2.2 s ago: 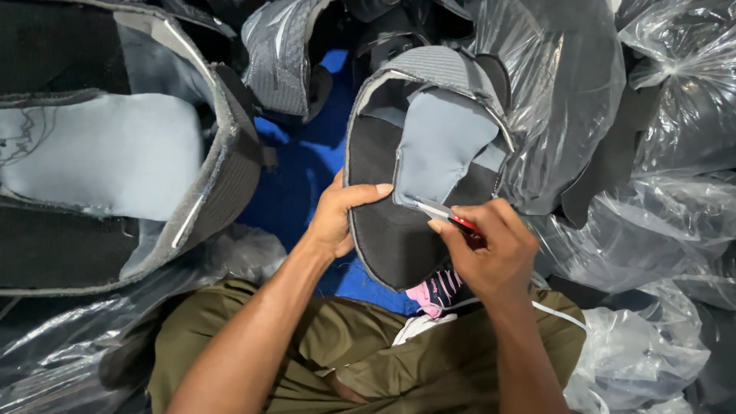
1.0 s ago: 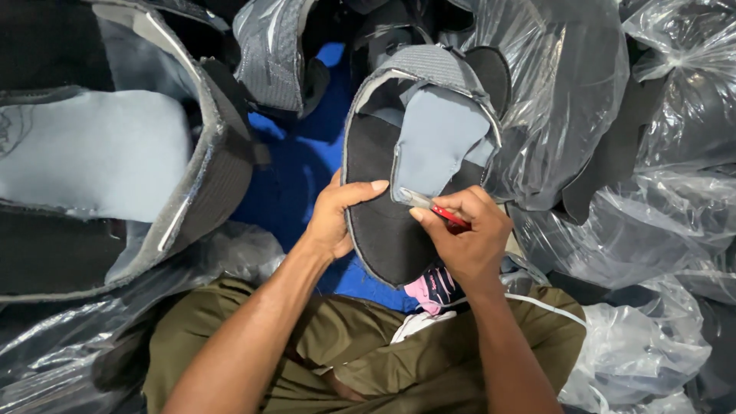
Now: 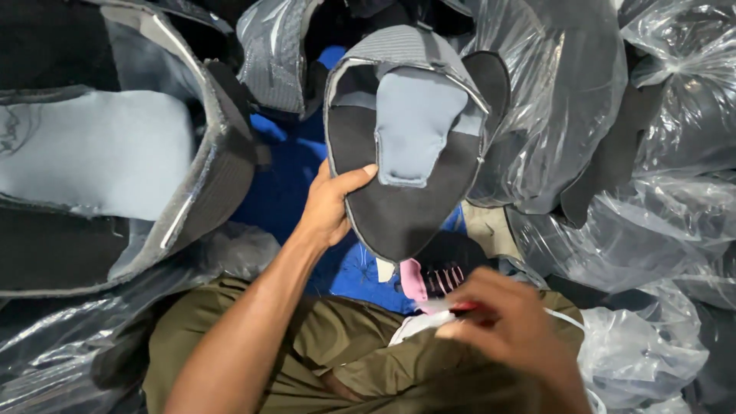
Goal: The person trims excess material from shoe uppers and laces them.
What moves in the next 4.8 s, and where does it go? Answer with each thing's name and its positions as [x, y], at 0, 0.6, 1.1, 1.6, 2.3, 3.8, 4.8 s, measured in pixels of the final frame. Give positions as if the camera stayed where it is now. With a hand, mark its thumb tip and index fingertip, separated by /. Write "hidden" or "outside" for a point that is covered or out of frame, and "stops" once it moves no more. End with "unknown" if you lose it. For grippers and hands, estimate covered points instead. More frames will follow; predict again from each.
grey knit shoe upper: [405, 143] [423, 147] [422, 145] [424, 144] [418, 138] [415, 144] [427, 155]
red-handled thread snips: [454, 307] [432, 219] [428, 210] [428, 209] [422, 219] [449, 200] [464, 189]
left hand: [371, 171]/[376, 145] [379, 183]/[387, 154] [379, 184]/[387, 152] [381, 183]/[389, 152] [381, 179]/[384, 147] [388, 183]/[385, 131] [400, 189]/[397, 140]
right hand: [443, 331]/[452, 303] [422, 222]/[434, 213] [419, 214]/[431, 210] [420, 211]/[434, 209] [420, 226]/[426, 227] [423, 216]/[424, 202] [438, 191]/[432, 200]

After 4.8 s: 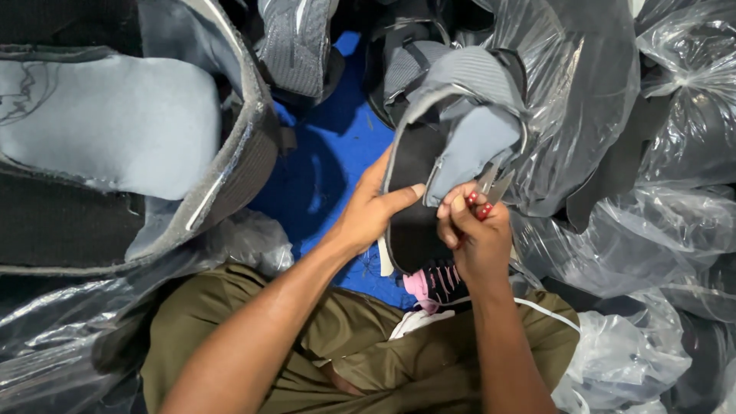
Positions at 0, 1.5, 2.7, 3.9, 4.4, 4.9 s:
grey knit shoe upper: [452, 159] [443, 131] [459, 140] [449, 138] stops
red-handled thread snips: [486, 195] hidden [485, 212] [474, 212] [472, 207] [471, 206]
left hand: [422, 191]/[421, 141] [419, 189]/[406, 145] [425, 196]/[417, 153] [435, 210]/[423, 155] [430, 204]/[418, 155] [426, 202]/[414, 154]
right hand: [460, 195]/[452, 203] [453, 237]/[458, 219] [461, 220]/[491, 201] [446, 215]/[478, 200] [444, 213]/[477, 196] [444, 212]/[474, 195]

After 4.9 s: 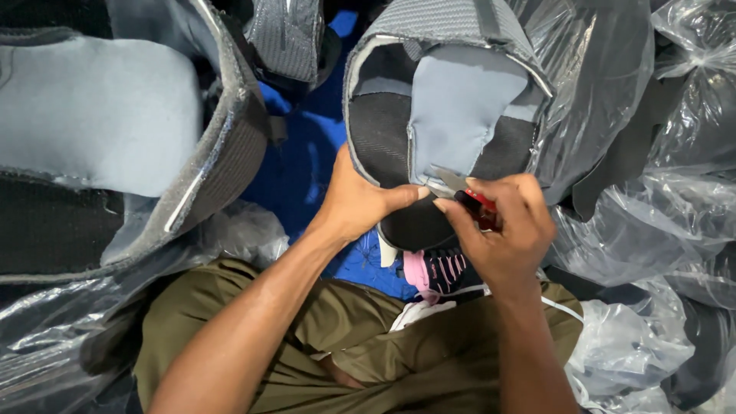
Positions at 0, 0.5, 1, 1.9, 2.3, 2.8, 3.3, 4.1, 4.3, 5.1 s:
grey knit shoe upper: [444, 122] [436, 114] [415, 118] [419, 130] [412, 127] [462, 169] [468, 180] [457, 176] [460, 182] [457, 172]
red-handled thread snips: [469, 195] [463, 243] [493, 261] [513, 247] [468, 298] [582, 236] [606, 223] [545, 240] [555, 226] [551, 221]
left hand: [423, 192]/[410, 142] [418, 184]/[405, 143] [406, 181]/[396, 132] [406, 178]/[403, 133] [400, 170]/[395, 126] [423, 221]/[428, 168] [428, 229]/[431, 171] [418, 225]/[423, 173] [420, 231]/[424, 172] [420, 235]/[421, 169]
right hand: [441, 202]/[473, 184] [455, 253]/[467, 238] [477, 276]/[488, 249] [495, 257]/[507, 239] [435, 305]/[448, 277] [545, 227]/[566, 207] [583, 212]/[571, 213] [554, 243]/[539, 243] [554, 234]/[545, 238] [548, 227]/[535, 233]

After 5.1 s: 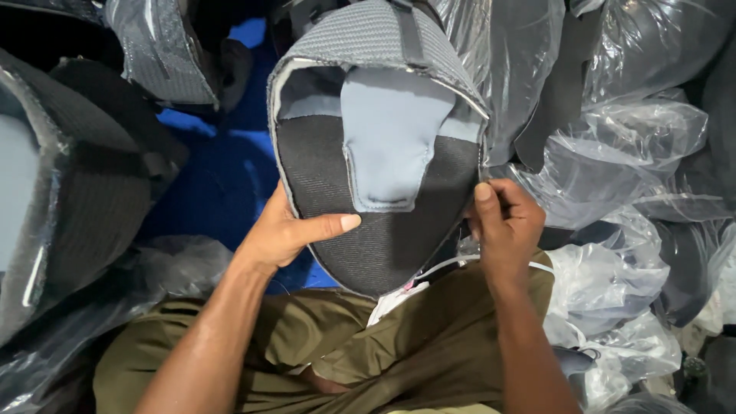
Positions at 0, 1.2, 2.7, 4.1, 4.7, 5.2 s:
grey knit shoe upper: [377, 152] [376, 149] [393, 170] [366, 227] [234, 350] hidden
red-handled thread snips: [485, 179] [493, 187] [484, 194] [465, 212] [402, 185] [421, 199]
left hand: [351, 226]/[340, 157] [352, 225]/[341, 157] [353, 185]/[353, 157] [330, 249]/[339, 230] [178, 338]/[177, 285] unknown
right hand: [482, 186]/[474, 194] [522, 172]/[479, 186] [464, 189]/[475, 202] [464, 231]/[460, 217] [387, 196]/[382, 189] [411, 191]/[399, 195]

